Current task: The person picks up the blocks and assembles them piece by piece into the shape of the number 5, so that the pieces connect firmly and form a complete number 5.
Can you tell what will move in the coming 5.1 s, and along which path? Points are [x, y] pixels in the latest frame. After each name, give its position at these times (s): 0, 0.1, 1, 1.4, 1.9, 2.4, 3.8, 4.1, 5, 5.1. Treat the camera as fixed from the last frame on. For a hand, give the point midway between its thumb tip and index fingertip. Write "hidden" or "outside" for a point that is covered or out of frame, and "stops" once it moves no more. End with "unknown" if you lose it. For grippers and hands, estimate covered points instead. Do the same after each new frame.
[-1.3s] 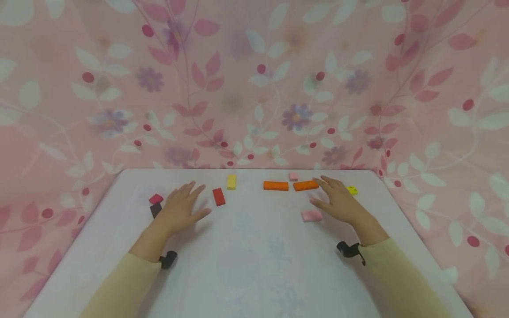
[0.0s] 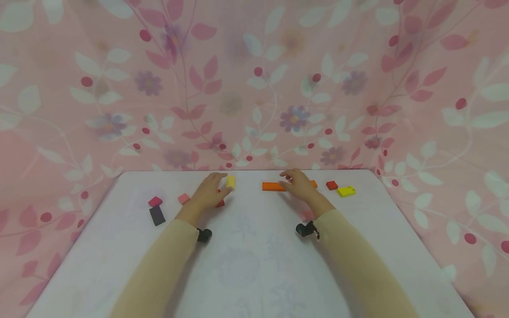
pale yellow rectangular block: [231, 182] [231, 182] [231, 183] [232, 183] [239, 187] [244, 186] stops
long orange block: [274, 186] [274, 186] [275, 186] [275, 186] [270, 185] [265, 184] stops
left hand: [227, 181] [226, 179] [226, 181] [227, 182] [235, 185] [241, 186] stops
right hand: [278, 180] [277, 180] [276, 188] [276, 189] [271, 187] [266, 185] [262, 184] [262, 184] [282, 177] [285, 176]

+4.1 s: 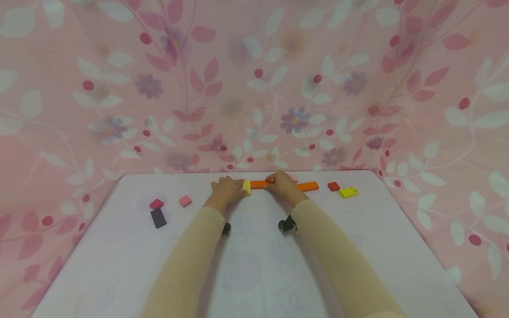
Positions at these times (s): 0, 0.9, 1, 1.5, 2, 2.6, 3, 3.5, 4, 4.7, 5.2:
small light pink square block: [294, 178] [294, 178] [294, 178] [294, 179] [290, 181] [280, 185] stops
right hand: [263, 186] [283, 178] [286, 178] [293, 178] [290, 181] [280, 183] stops

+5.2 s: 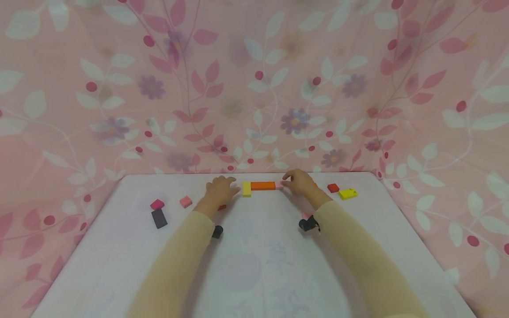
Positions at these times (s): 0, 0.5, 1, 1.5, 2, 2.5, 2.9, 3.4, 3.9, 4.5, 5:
red rectangular block: [223, 206] [223, 206] [223, 206] [220, 200] [219, 201] [220, 200] [223, 203] [231, 205] [238, 206] [244, 206] [246, 205]
long orange block: [304, 185] [304, 185] [305, 192] [304, 189] [306, 189] [303, 190] [299, 196] [294, 203] [282, 207] [272, 209] [266, 209]
left hand: [235, 185] [228, 187] [219, 194] [216, 197] [216, 202] [215, 203] [219, 205] [228, 207] [235, 207] [241, 207] [244, 206]
right hand: [281, 182] [290, 184] [301, 186] [306, 187] [307, 188] [307, 190] [304, 195] [295, 199] [286, 204] [275, 207] [269, 208]

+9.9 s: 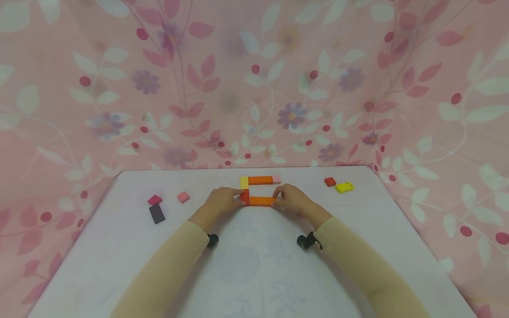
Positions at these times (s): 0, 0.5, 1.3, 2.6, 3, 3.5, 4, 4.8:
right hand: [271, 203] [271, 203] [271, 204] [302, 205] [313, 200] [326, 187] [328, 182] [328, 183]

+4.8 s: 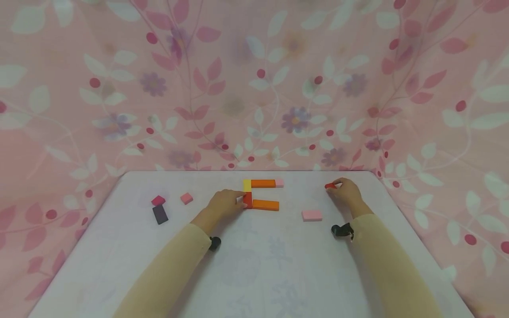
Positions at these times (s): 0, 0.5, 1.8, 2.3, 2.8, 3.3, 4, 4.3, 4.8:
small red square block: [330, 186] [321, 191] [298, 200] [288, 205] [285, 207] stops
right hand: [331, 188] [320, 193] [298, 202] [288, 206] [284, 208] stops

